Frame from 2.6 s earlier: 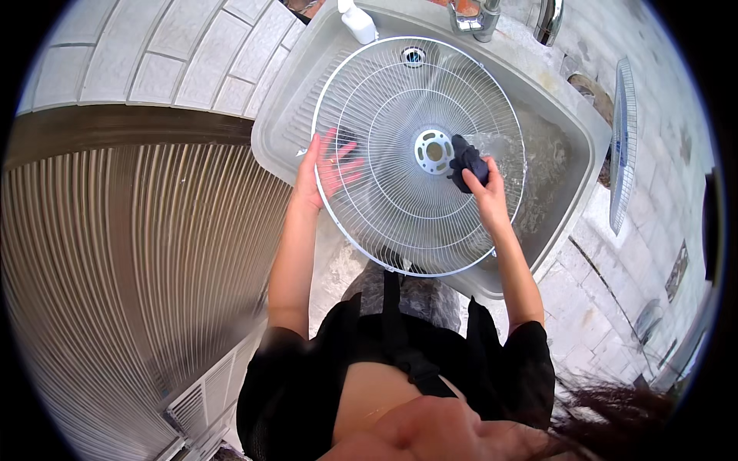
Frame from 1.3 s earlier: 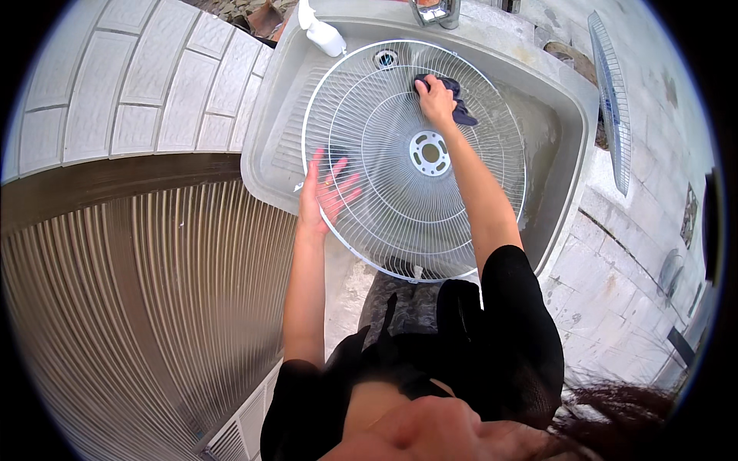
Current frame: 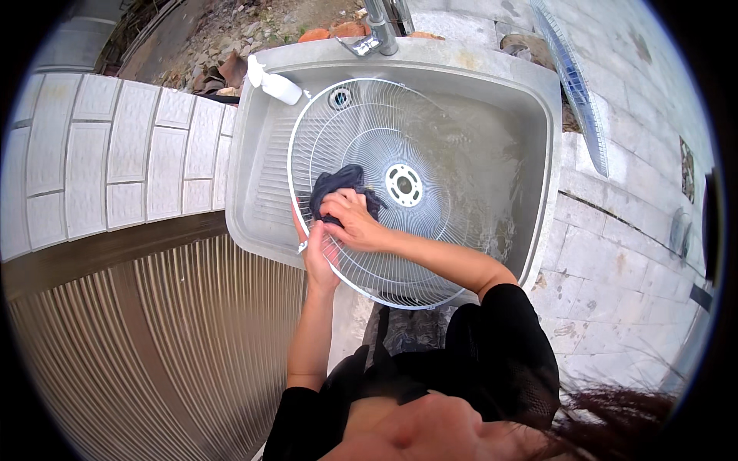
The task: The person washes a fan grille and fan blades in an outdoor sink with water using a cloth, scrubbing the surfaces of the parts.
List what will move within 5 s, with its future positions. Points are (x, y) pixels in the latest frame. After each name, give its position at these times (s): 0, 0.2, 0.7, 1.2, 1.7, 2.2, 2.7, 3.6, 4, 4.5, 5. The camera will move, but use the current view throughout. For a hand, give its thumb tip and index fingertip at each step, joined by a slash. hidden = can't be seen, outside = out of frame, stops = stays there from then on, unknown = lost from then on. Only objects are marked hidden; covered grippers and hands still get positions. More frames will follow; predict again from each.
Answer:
round white wire fan grille: (401, 187) (396, 185) (411, 192) (413, 193) (415, 195) (412, 189) (410, 189) (403, 195) (404, 197) (410, 196) (413, 196)
dark navy cloth: (343, 189) (327, 141) (454, 132) (336, 148) (430, 234) (410, 206) (405, 122) (380, 121) (372, 133) (408, 262) (472, 191)
left hand: (316, 224)/(300, 202) (320, 232)/(295, 208) (333, 232)/(309, 212) (323, 221)/(312, 205) (319, 216)/(307, 196) (323, 219)/(314, 201) (332, 233)/(306, 206) (303, 220)/(309, 197) stops
right hand: (323, 231)/(322, 216) (311, 146)/(311, 135) (452, 132)/(459, 128) (315, 161)/(318, 157) (438, 245)/(442, 234) (380, 235)/(389, 232) (412, 135)/(412, 130) (353, 105)/(363, 100) (350, 114)/(361, 113) (423, 288)/(424, 279) (466, 187)/(475, 186)

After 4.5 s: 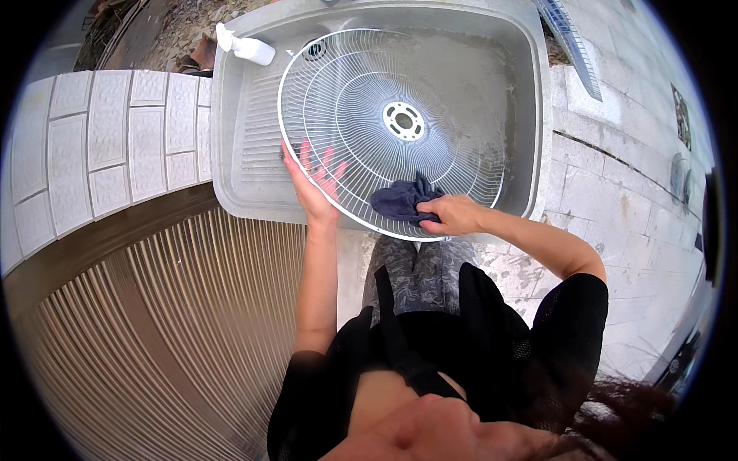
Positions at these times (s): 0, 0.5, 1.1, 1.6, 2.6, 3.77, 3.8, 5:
round white wire fan grille: (398, 127) (401, 127) (399, 123) (396, 120) (399, 120) (397, 121) (396, 122) (237, 163)
dark navy cloth: (406, 201) (464, 126) (343, 129) (414, 84) (388, 145) (401, 41) (404, 46) (496, 179)
left hand: (285, 160)/(287, 143) (288, 162)/(290, 144) (297, 160)/(285, 150) (305, 163)/(284, 151) (303, 159)/(283, 150) (307, 172)/(283, 157) (307, 172)/(283, 158) (144, 242)/(97, 194)
right hand: (425, 226)/(425, 217) (457, 124)/(466, 123) (313, 158)/(313, 146) (409, 62)/(416, 55) (380, 195)/(382, 184) (392, 67)/(390, 55) (400, 69)/(398, 58) (412, 126)/(420, 117)

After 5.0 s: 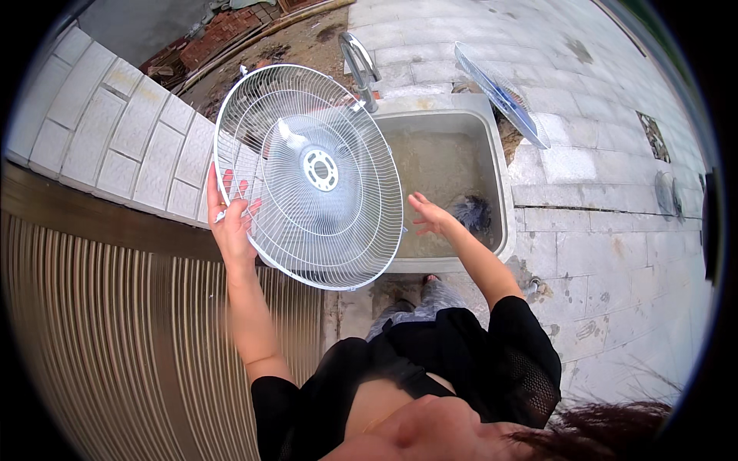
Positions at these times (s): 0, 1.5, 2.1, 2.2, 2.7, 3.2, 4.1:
round white wire fan grille: (314, 173) (347, 245) (375, 224) (376, 224) (386, 223) (386, 216) (384, 217)
dark navy cloth: (470, 214) (470, 214) (464, 235) (464, 236) (456, 178) (372, 198) (406, 184)
left hand: (243, 201)/(217, 166) (279, 299)/(286, 299) (317, 286)/(320, 288) (318, 286)/(321, 287) (352, 283)/(332, 288) (390, 247)/(347, 233) (365, 248)/(347, 235)
right hand: (408, 196)/(415, 195) (428, 195)/(420, 195) (466, 237)/(454, 223) (467, 237)/(454, 230) (460, 173)/(457, 170) (361, 239)/(355, 227) (417, 201)/(417, 193)

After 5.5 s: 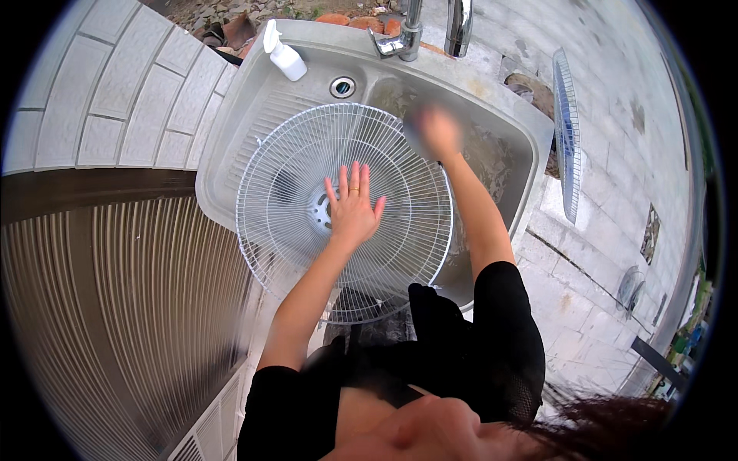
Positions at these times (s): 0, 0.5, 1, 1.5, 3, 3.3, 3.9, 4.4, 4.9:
round white wire fan grille: (343, 211) (339, 211) (332, 213) (333, 214) (316, 204) (312, 203) (308, 200) (327, 192) (330, 194)
dark navy cloth: (420, 124) (460, 184) (373, 97) (478, 278) (458, 220) (463, 331) (463, 331) (463, 331) (471, 287)
left hand: (379, 198)/(362, 166) (377, 195)/(367, 166) (371, 199)/(358, 169) (366, 192)/(355, 164) (322, 169)/(297, 149) (211, 226)/(197, 232) (257, 289)/(259, 287) (349, 309)/(352, 306) (337, 186)/(332, 162)
right hand: (417, 118)/(426, 116) (447, 167)/(451, 156) (378, 105)/(386, 99) (395, 225)/(406, 221) (454, 179)/(469, 169) (431, 222)/(434, 220) (420, 150)/(406, 153) (434, 218)/(452, 192) (453, 217)/(448, 213)

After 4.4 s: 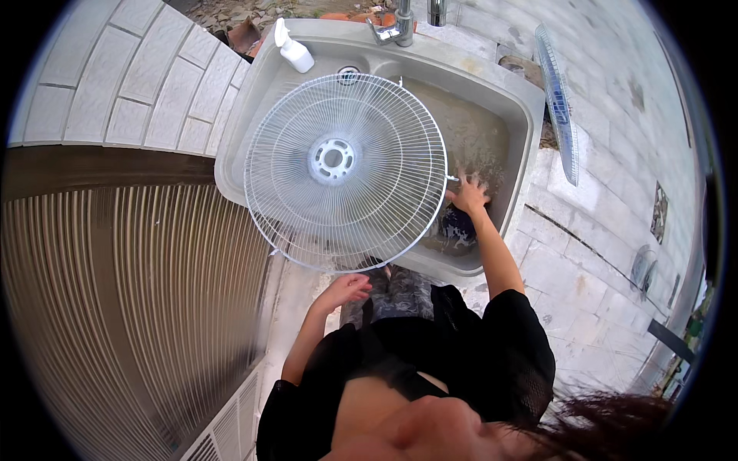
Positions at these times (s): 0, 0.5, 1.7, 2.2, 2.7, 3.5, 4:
dark navy cloth: (459, 224) (471, 182) (373, 125) (365, 129) (351, 119) (353, 129) (401, 103)
left hand: (365, 281)/(368, 279) (351, 159)/(346, 138) (350, 162)/(344, 138) (351, 157)/(344, 133) stops
right hand: (444, 195)/(461, 169) (461, 186)/(457, 184) (366, 127)/(359, 120) (397, 139)/(396, 121) (375, 177)/(372, 171) (385, 185)/(376, 181) (402, 112)/(409, 109)

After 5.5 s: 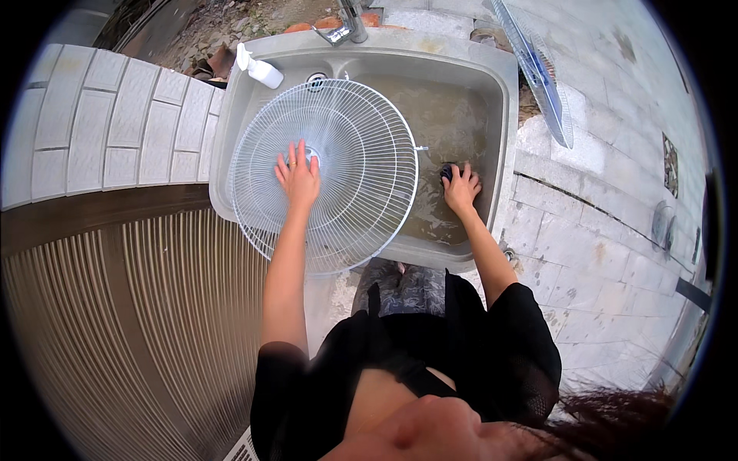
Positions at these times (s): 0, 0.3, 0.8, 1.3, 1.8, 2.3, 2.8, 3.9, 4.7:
round white wire fan grille: (321, 171) (319, 171) (337, 193) (314, 178) (354, 160) (354, 160) (349, 162) (330, 174) (320, 167)
dark navy cloth: (450, 174) (466, 172) (466, 172) (466, 172) (452, 185) (415, 164) (395, 116) (414, 199) (436, 137)
left hand: (314, 159)/(299, 142) (241, 206)/(229, 217) (289, 287)/(286, 286) (317, 272)/(319, 272) (371, 253)/(378, 255) (370, 154)/(360, 128) (371, 158)/(358, 129) (260, 226)/(269, 226) (308, 251)/(321, 249)
right hand: (444, 180)/(455, 167) (411, 184)/(402, 188) (450, 149)/(433, 153) (378, 103)/(382, 103) (451, 175)/(454, 165) (390, 203)/(396, 195) (395, 145)/(398, 129) (443, 160)/(435, 156) (450, 160)/(448, 145)

